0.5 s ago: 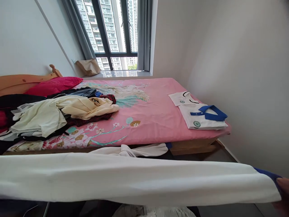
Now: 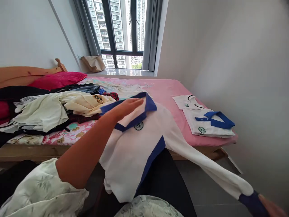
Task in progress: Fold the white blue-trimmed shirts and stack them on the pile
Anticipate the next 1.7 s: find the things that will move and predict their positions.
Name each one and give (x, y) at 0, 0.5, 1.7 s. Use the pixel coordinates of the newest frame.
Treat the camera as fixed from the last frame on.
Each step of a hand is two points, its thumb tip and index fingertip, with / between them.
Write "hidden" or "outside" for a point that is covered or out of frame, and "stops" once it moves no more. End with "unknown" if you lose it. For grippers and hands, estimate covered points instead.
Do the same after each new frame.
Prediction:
white long-sleeved polo shirt with blue trim: (135, 148) (137, 150) (141, 123)
left hand: (140, 104)/(138, 102) (107, 146)/(106, 147) (117, 67)/(114, 64)

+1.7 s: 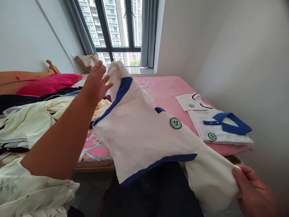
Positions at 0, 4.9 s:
white long-sleeved polo shirt with blue trim: (142, 136) (141, 172)
left hand: (107, 70)/(104, 65) (126, 201)/(122, 205)

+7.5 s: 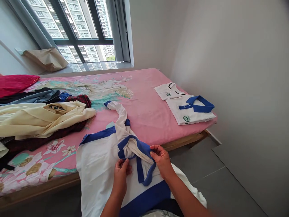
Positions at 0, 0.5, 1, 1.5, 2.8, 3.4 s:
white long-sleeved polo shirt with blue trim: (113, 172) (122, 181) (123, 180) (123, 180) (124, 181) (126, 174)
left hand: (128, 158)/(125, 160) (130, 146)/(133, 139) (139, 167)/(142, 160) (138, 145)/(135, 145) (132, 159)/(136, 158) (114, 147)/(114, 142)
right hand: (150, 152)/(151, 149) (153, 155)/(152, 150) (151, 158)/(146, 151) (151, 150)/(151, 154) (152, 161)/(152, 156) (170, 134)/(169, 138)

